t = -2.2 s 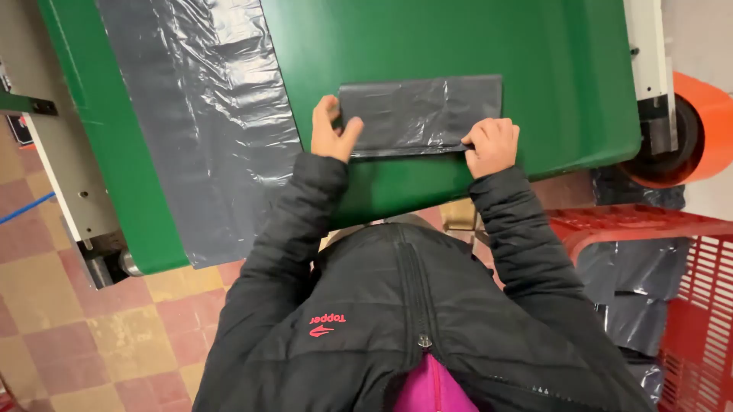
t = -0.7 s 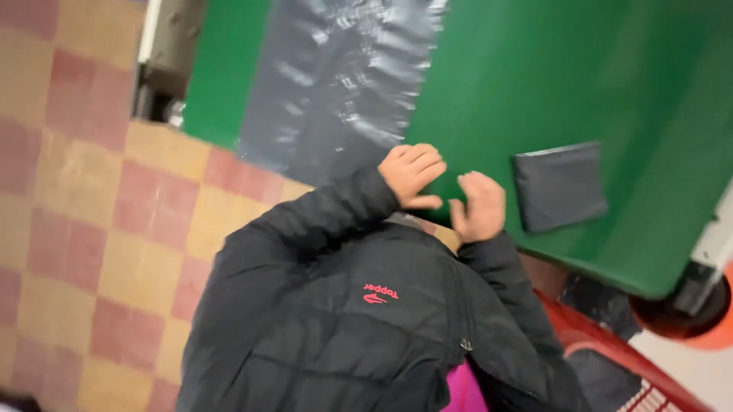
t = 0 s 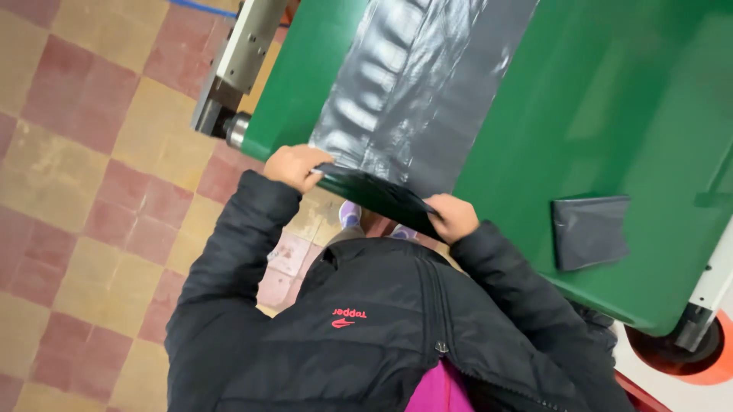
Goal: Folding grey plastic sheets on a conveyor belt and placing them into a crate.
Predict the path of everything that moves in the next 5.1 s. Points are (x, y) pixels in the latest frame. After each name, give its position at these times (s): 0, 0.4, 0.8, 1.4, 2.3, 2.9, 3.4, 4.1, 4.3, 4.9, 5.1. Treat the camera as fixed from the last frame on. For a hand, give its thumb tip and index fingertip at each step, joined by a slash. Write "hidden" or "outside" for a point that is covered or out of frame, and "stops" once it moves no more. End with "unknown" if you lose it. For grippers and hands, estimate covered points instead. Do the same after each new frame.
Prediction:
grey plastic sheet: (418, 92) (419, 68) (424, 57) (417, 65) (432, 108) (448, 120) (610, 160) (596, 171) (652, 243) outside (483, 404)
left hand: (323, 176)/(332, 161) outside outside outside/(383, 21) (403, 125)/(398, 130) (425, 99)/(410, 80) (573, 133)/(568, 118) (545, 140)/(542, 120) (580, 191)/(601, 182) (570, 336)/(581, 332) (549, 314)/(553, 307)
right hand: (427, 221)/(424, 208) (511, 57)/(515, 55) (492, 17)/outside (469, 64)/(471, 55) (388, 167)/(382, 151) (432, 150)/(431, 136) (589, 172)/(618, 178) (564, 175)/(622, 183) (600, 211)/(674, 208) outside outside

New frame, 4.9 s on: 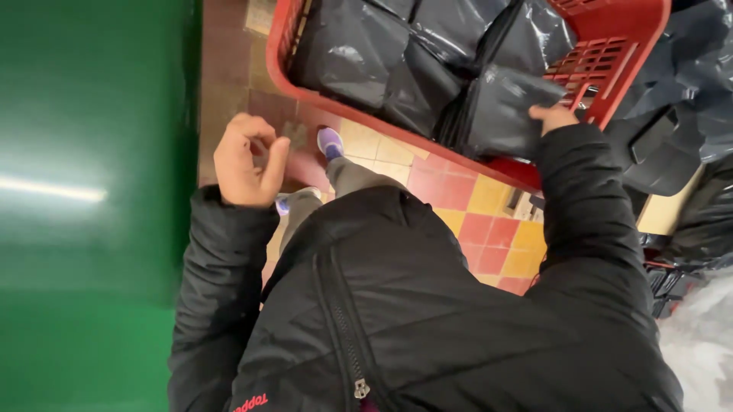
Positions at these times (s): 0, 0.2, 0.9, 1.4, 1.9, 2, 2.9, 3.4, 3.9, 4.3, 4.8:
grey plastic sheet: (512, 112) (504, 111) (435, 91) (435, 91) (435, 91) (435, 91) hidden hidden hidden hidden hidden
grey plastic sheet: hidden hidden hidden outside outside outside outside outside (55, 16) (56, 6) outside
left hand: (285, 139)/(268, 133) (275, 135)/(259, 134) (223, 159)/(223, 164) (221, 97)/(168, 61) (214, 71)/(188, 60) (183, 99)/(172, 97) outside outside (48, 82)/(41, 74) (147, 78)/(141, 81) outside/(127, 12)
right hand: (539, 119)/(533, 107) (522, 114)/(532, 113) (277, 84)/(261, 64) outside outside outside outside outside outside (161, 58)/(120, 47) (168, 27)/(142, 13)

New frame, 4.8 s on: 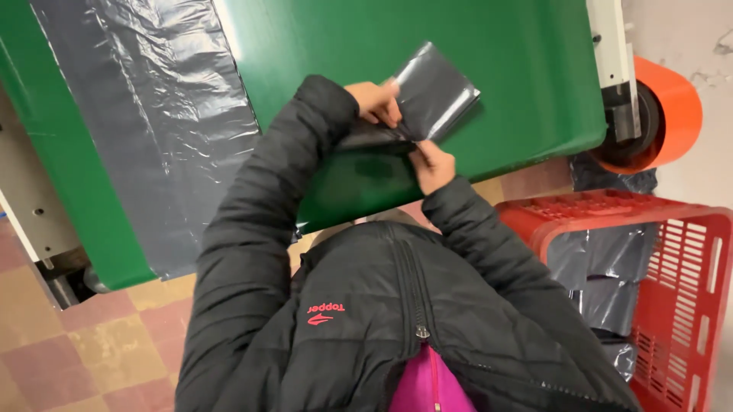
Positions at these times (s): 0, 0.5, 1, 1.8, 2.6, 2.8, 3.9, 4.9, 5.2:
grey plastic sheet: (421, 101) (433, 108) (394, 135) (394, 135) (394, 135) (394, 135) (394, 135) hidden hidden
grey plastic sheet: (155, 126) (155, 126) (172, 177) (198, 164) (240, 117) (234, 123) (258, 157) (417, 94) (420, 83)
left hand: (396, 88)/(394, 117) (409, 83)/(389, 79) (260, 243)/(240, 220) (131, 207)/(135, 187) (219, 90)/(205, 71) (190, 86)/(223, 80) (228, 145)/(242, 169) (390, 75)/(374, 67) (410, 62)/(391, 55)
right hand: (413, 153)/(410, 134) (441, 139)/(446, 130) (292, 235)/(261, 226) (314, 182)/(313, 172) (275, 52)/(274, 35) (255, 68)/(251, 57) (265, 210)/(250, 198) (438, 100)/(467, 92) (445, 93)/(476, 82)

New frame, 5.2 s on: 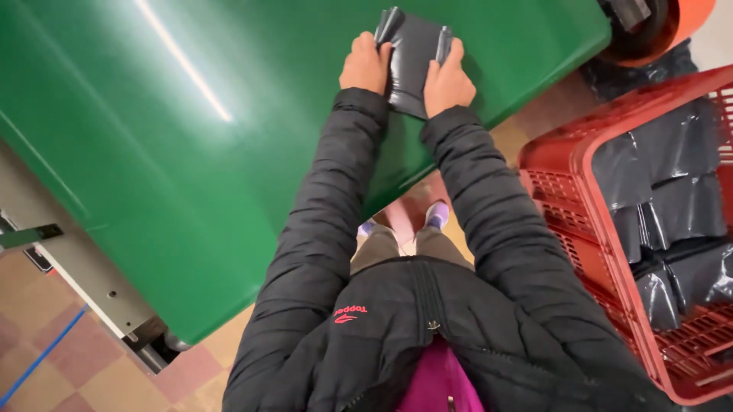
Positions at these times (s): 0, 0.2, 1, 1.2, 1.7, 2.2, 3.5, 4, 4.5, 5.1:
grey plastic sheet: (410, 61) (419, 66) (656, 267) (600, 267) (591, 260) (631, 199) hidden hidden hidden hidden
grey plastic sheet: hidden hidden hidden hidden hidden hidden (437, 78) (399, 107) (393, 95) (385, 122)
left hand: (392, 44)/(373, 44) (406, 48)/(379, 34) (540, 237)/(541, 226) (537, 233)/(537, 225) (487, 223)/(482, 214) (485, 205)/(467, 211) (447, 198)/(443, 194) (337, 116)/(335, 117) (312, 62)/(303, 66) (300, 113)/(342, 91)
right hand: (436, 59)/(463, 36) (438, 68)/(465, 44) (673, 273)/(688, 261) (610, 274)/(613, 268) (598, 285)/(609, 296) (624, 239)/(634, 238) (535, 117)/(564, 95) (525, 19)/(496, 48) (415, 19)/outside (420, 73)/(416, 72)

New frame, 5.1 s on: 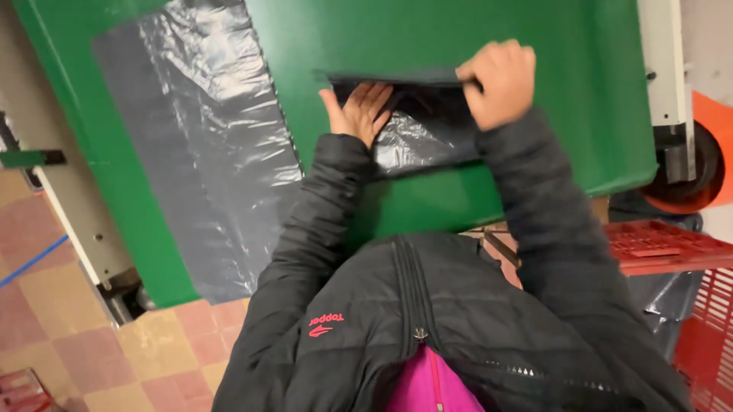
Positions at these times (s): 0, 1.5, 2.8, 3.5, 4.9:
grey plastic sheet: (412, 124) (468, 143) (471, 170) stops
grey plastic sheet: (200, 149) (200, 149) (246, 227) (276, 172) (279, 231)
left hand: (321, 89)/(373, 78) (439, 127)/(424, 124) (215, 280)/(211, 267) (197, 135)/(190, 135) (284, 269)/(289, 260)
right hand: (469, 80)/(466, 78) (481, 164)/(485, 163) (347, 254)/(341, 246) (288, 118)/(286, 91) (286, 274)/(268, 272)

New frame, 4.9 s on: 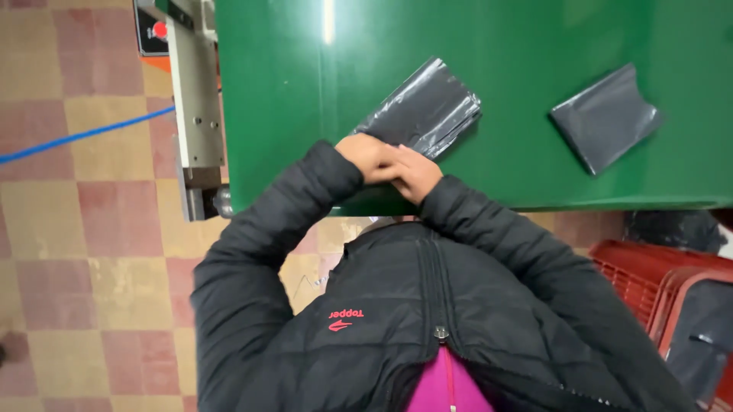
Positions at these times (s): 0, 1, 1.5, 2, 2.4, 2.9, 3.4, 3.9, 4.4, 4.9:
grey plastic sheet: (415, 118) (571, 108) (610, 91) (613, 138) outside (629, 302) hidden hidden hidden hidden
grey plastic sheet: hidden hidden hidden hidden hidden hidden hidden outside (658, 22) outside
left hand: (390, 172)/(392, 167) (568, 92)/(550, 83) (626, 65)/(611, 50) (687, 150)/(707, 135) (655, 231)/(650, 223) (587, 211)/(565, 221) (581, 187)/(560, 195) (583, 173)/(563, 174) (601, 140)/(636, 98) (616, 98)/(619, 91)
right hand: (391, 179)/(379, 168) (595, 115)/(632, 111) (648, 98)/(698, 84) (685, 162)/outside outside (629, 321)/(617, 328) outside/(725, 218) (674, 106)/(688, 93) (680, 97)/(720, 94) outside/(726, 85)

